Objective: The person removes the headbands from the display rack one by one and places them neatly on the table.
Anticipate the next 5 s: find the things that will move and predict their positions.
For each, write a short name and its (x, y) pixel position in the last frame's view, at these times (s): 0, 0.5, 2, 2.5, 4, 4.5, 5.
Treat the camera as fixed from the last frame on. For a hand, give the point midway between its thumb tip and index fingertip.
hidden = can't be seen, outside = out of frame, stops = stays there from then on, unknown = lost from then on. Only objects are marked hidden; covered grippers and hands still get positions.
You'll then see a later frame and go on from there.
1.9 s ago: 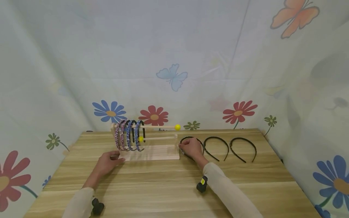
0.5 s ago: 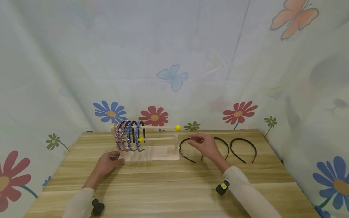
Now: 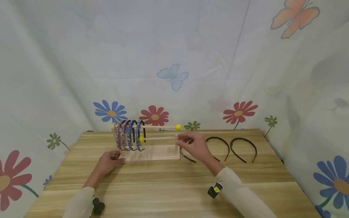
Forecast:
blue-violet rhinestone headband: (140, 134) (140, 134) (140, 133) (146, 131) (161, 122) (169, 119) (179, 118)
right hand: (173, 139) (150, 142) (135, 144) (142, 141) (156, 130) (166, 126) (176, 125)

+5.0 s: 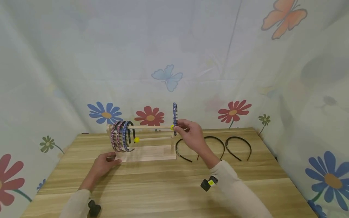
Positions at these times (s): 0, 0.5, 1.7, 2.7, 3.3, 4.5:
blue-violet rhinestone headband: (175, 118) (188, 119) (238, 143) (267, 162) (267, 165) (267, 169)
right hand: (171, 125) (183, 126) (225, 145) (249, 157) (250, 160) (248, 157)

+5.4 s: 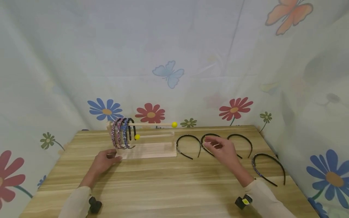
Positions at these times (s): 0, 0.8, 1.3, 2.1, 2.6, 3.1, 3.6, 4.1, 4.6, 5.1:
blue rhinestone headband: (127, 132) (127, 132) (127, 132) (127, 132) (127, 132) (131, 130) (138, 128) (146, 126) (150, 124) (154, 122)
right hand: (201, 140) (151, 137) (133, 141) (123, 142) (123, 142) (128, 140) (135, 137) (142, 136) (148, 133) (151, 131)

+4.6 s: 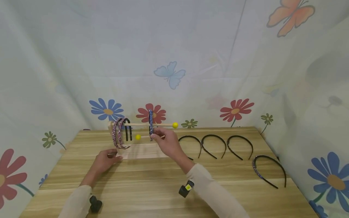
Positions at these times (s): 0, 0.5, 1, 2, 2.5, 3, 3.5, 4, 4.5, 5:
blue rhinestone headband: (151, 124) (155, 122) (162, 120) (181, 118) (194, 123) (209, 130) (220, 140) (232, 152) (239, 163) (238, 169)
right hand: (148, 134) (152, 131) (158, 127) (175, 122) (184, 126) (197, 131) (208, 140) (219, 151) (225, 159) (224, 163)

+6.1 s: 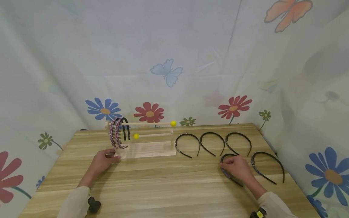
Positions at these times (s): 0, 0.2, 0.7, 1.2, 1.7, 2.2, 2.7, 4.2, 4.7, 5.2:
right hand: (216, 164) (216, 164) (218, 160) (205, 147) (183, 139) (160, 135) (139, 139) (116, 142) (117, 142) (123, 138)

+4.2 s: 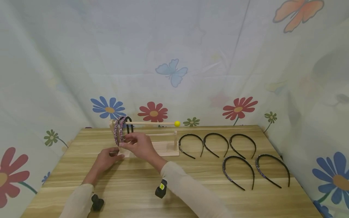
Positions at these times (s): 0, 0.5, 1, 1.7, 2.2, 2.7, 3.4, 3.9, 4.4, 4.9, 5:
purple rhinestone headband: (124, 130) (125, 130) (130, 128) (141, 125) (146, 122) (149, 120) (153, 117) (160, 114) (169, 114) (178, 115) (180, 116)
right hand: (120, 140) (121, 141) (127, 137) (138, 135) (143, 132) (145, 129) (149, 125) (155, 122) (165, 122) (172, 123) (173, 124)

